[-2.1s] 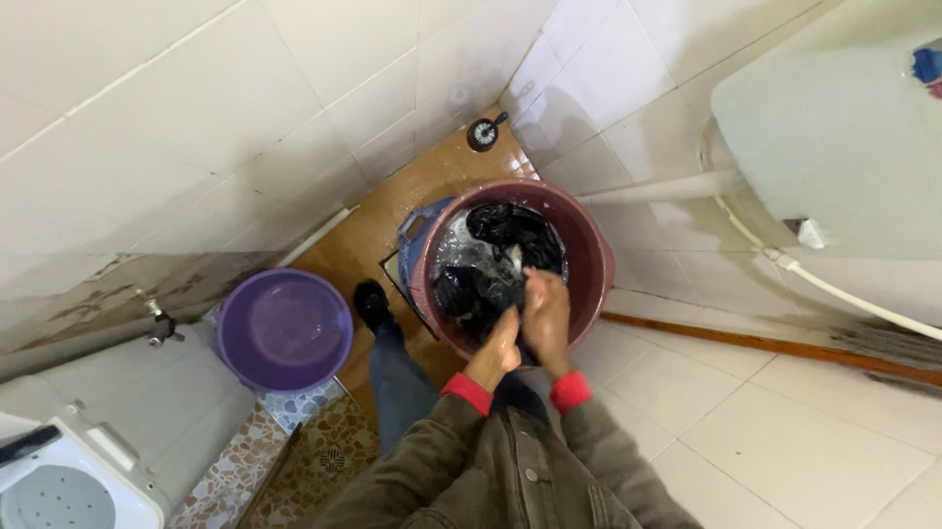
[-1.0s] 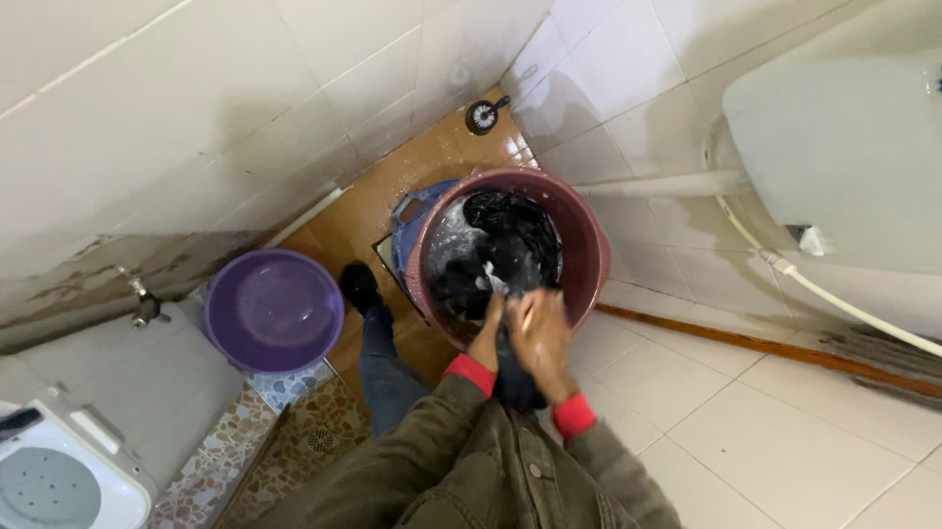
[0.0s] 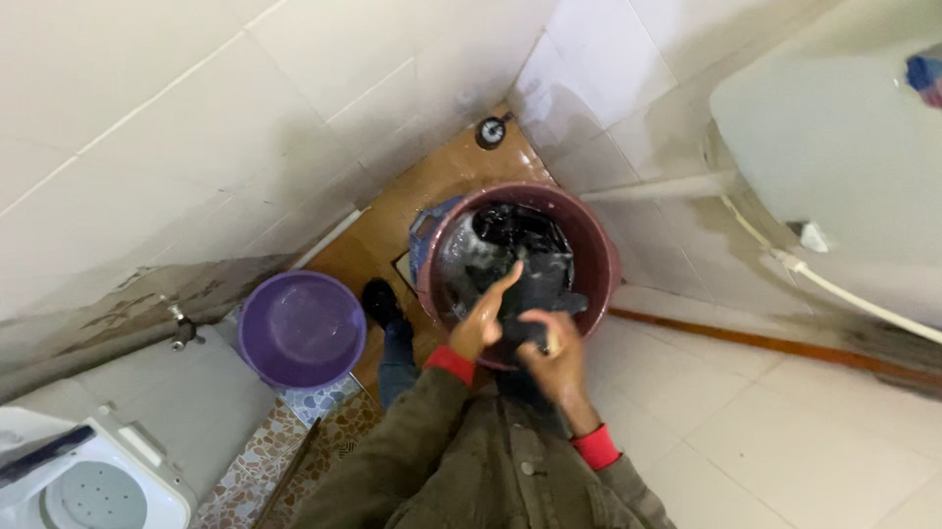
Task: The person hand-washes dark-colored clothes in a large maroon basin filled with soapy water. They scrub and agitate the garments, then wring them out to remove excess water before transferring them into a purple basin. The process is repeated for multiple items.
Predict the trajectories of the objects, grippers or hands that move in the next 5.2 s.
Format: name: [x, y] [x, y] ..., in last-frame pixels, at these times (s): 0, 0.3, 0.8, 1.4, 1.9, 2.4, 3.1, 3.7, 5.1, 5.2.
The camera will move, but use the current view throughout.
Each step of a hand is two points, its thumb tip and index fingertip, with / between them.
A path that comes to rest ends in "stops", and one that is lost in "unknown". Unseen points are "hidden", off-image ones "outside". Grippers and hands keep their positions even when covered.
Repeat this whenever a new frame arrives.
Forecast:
dark grey garment: [530, 301] [518, 324] [538, 302] [506, 322] [521, 322] [530, 312] [536, 285] [525, 292] [523, 274] [510, 271]
tan bar of soap: [552, 342] [551, 298] hidden hidden hidden [564, 329] [593, 290] [555, 302] [541, 323] [520, 319]
left hand: [518, 266]/[539, 280] [520, 293]/[539, 298] [561, 307]/[536, 284] [499, 315]/[520, 316] [531, 312]/[544, 315] [509, 279]/[540, 298] [567, 350]/[560, 345] [517, 273]/[534, 284] [528, 271]/[544, 288] [528, 285]/[541, 299]
right hand: [528, 344]/[527, 318] [538, 287]/[540, 279] [570, 286]/[570, 282] [516, 285]/[520, 291] [538, 296]/[524, 292] [542, 337]/[554, 333] [567, 292]/[574, 286] [543, 280]/[551, 295] [524, 309]/[530, 312] [507, 307]/[514, 309]

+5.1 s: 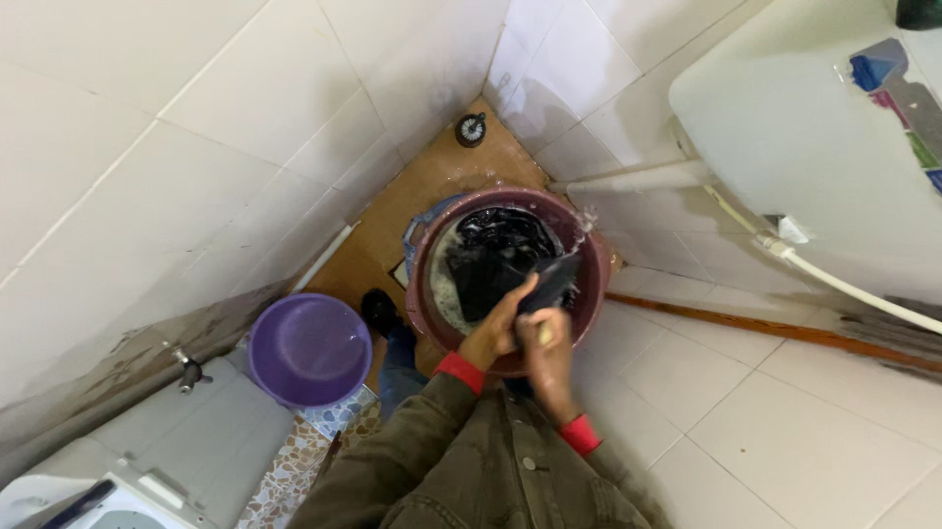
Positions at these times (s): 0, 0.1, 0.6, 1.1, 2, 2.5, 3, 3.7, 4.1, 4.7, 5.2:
dark grey garment: [523, 287] [511, 284] [514, 286] [512, 298] [644, 309] hidden hidden [729, 501] stops
tan bar of soap: [546, 335] [523, 335] [550, 343] [571, 350] [715, 312] hidden hidden outside outside outside outside
left hand: [530, 281]/[549, 296] [535, 293]/[550, 304] [525, 313]/[535, 315] [511, 322]/[499, 309] [641, 323]/[643, 269] unknown
right hand: [527, 324]/[534, 325] [508, 325]/[517, 325] [544, 303]/[537, 292] [572, 333]/[569, 319] [701, 278]/[674, 282] [809, 256]/[766, 251] [830, 310]/[789, 281] [902, 395]/[852, 347] [866, 390]/[815, 349] [823, 383]/[771, 351] [697, 350]/[678, 336]

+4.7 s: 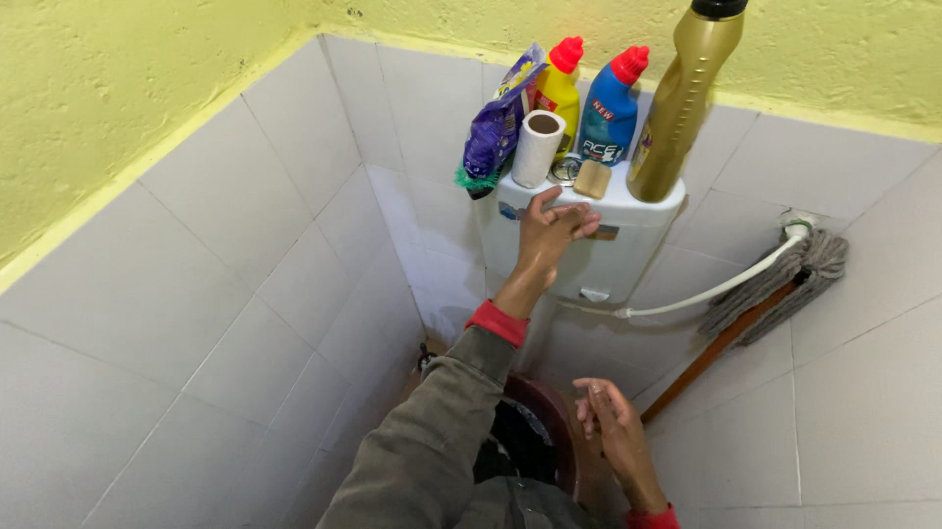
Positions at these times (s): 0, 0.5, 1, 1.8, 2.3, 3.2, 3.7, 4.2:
dark grey garment: [503, 448] [503, 448] [503, 448] [431, 448] [403, 453] [423, 471] [419, 453] [397, 455]
left hand: [582, 206]/[557, 192] [422, 420]/[431, 414] [434, 492]/[431, 486] [466, 489]/[457, 499] [427, 503]/[428, 518] [502, 526]/[502, 528] [435, 501]/[441, 492] [498, 517]/[498, 501]
right hand: [597, 383]/[573, 386] [554, 419]/[550, 422] [470, 468]/[483, 443] [474, 463]/[477, 460] [512, 488]/[512, 476] [496, 499]/[478, 492] [533, 467]/[518, 455] [477, 493]/[484, 489]

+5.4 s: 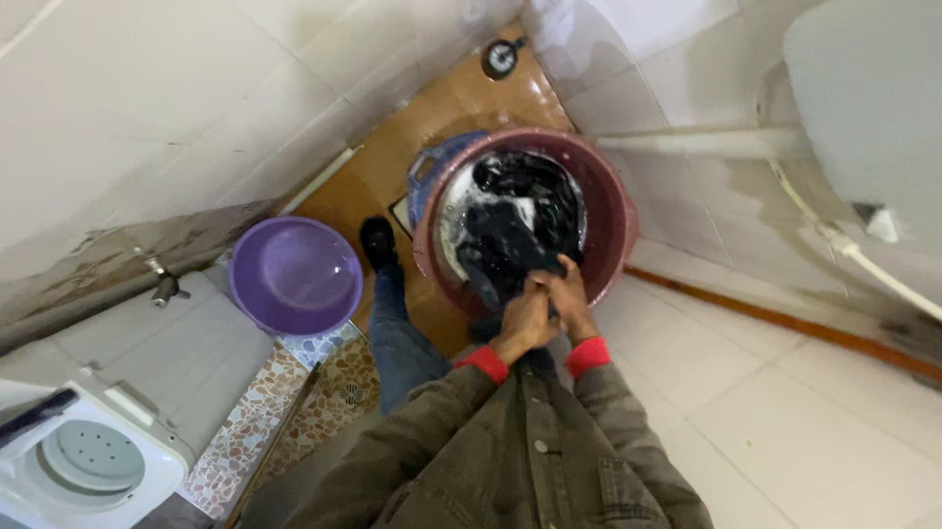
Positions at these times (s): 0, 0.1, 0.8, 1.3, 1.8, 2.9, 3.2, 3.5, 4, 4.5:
dark grey garment: [512, 262] [526, 255] [526, 260] [534, 278] [538, 294] [540, 291] [545, 272] [534, 282] [537, 271] [530, 260]
left hand: [562, 325]/[545, 302] [561, 311]/[545, 281] [539, 259]/[538, 267] [527, 262]/[534, 279] [542, 254]/[556, 257] [542, 261]/[552, 260] [529, 254]/[543, 251] [560, 319]/[561, 296] [543, 278]/[556, 293] [508, 289]/[500, 283]
right hand: [539, 275]/[553, 257] [551, 275]/[554, 256] [566, 254]/[563, 262] [544, 282]/[554, 245] [554, 284]/[554, 282] [529, 293]/[538, 296] [576, 259]/[572, 277] [564, 290]/[559, 287] [536, 303]/[545, 306] [558, 285]/[560, 293]

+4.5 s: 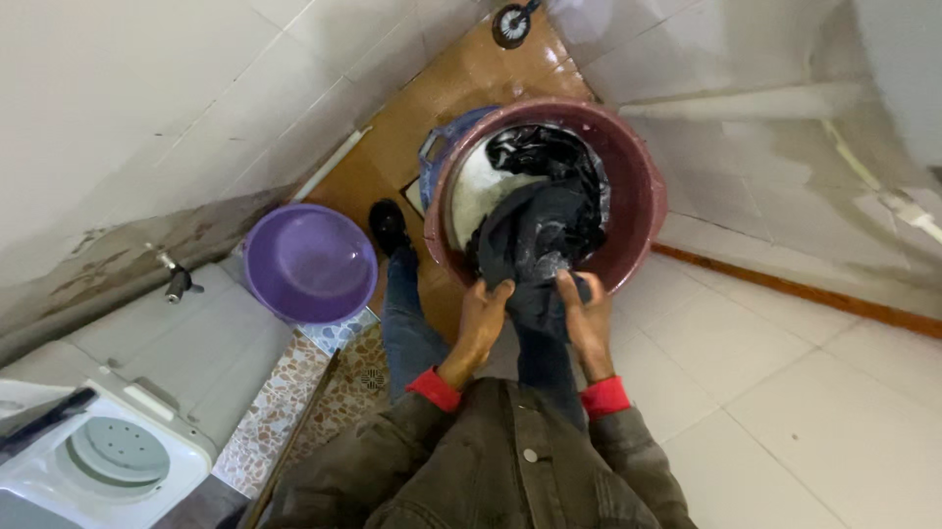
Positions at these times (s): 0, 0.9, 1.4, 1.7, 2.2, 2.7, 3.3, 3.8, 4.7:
dark grey garment: [533, 250] [513, 243] [539, 213] [524, 189] [539, 213] [522, 208] [521, 218] [522, 213] [542, 231]
left hand: [510, 282]/[503, 274] [509, 205]/[496, 191] [526, 244]/[514, 232] [524, 210]/[506, 178] [527, 195]/[504, 171] [526, 206]/[523, 219] [512, 221]/[514, 224] [539, 235]/[533, 238] [537, 219]/[538, 222]
right hand: [563, 275]/[565, 283] [521, 195]/[538, 185] [564, 221]/[572, 214] [535, 206]/[548, 189] [552, 203]/[561, 196] [535, 215]/[541, 208] [517, 228]/[518, 216] [547, 207]/[550, 204] [567, 227]/[562, 234]

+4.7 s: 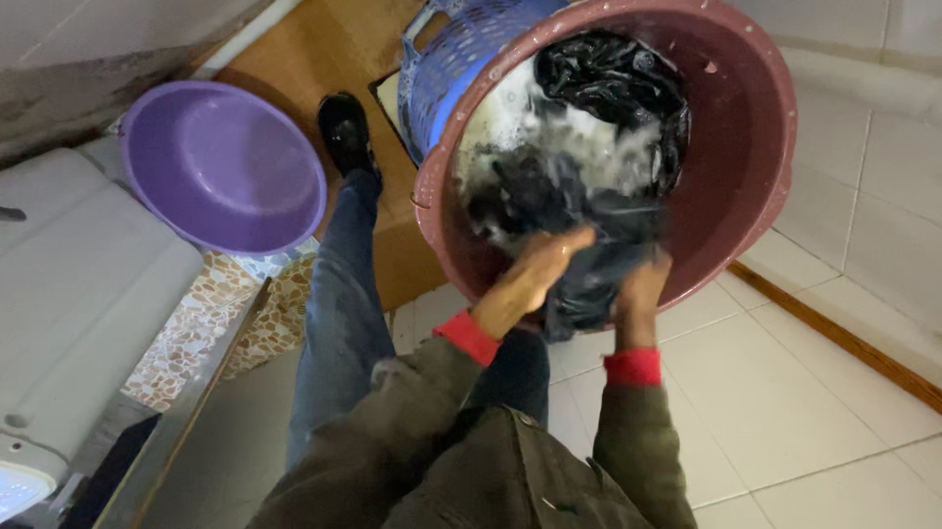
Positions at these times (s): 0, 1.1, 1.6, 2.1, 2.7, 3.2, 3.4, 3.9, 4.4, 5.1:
dark grey garment: [589, 242] [559, 198] [552, 220] [644, 307] outside outside outside outside outside outside
left hand: [593, 236]/[589, 232] [529, 200]/[507, 149] [542, 166]/[518, 131] [580, 278]/[613, 290] outside/[603, 392] [615, 452]/[587, 371] outside/[648, 483] unknown
right hand: [628, 241]/[615, 246] [629, 195]/[632, 184] [573, 185]/[590, 167] [674, 362]/[723, 328] outside outside outside outside outside unknown

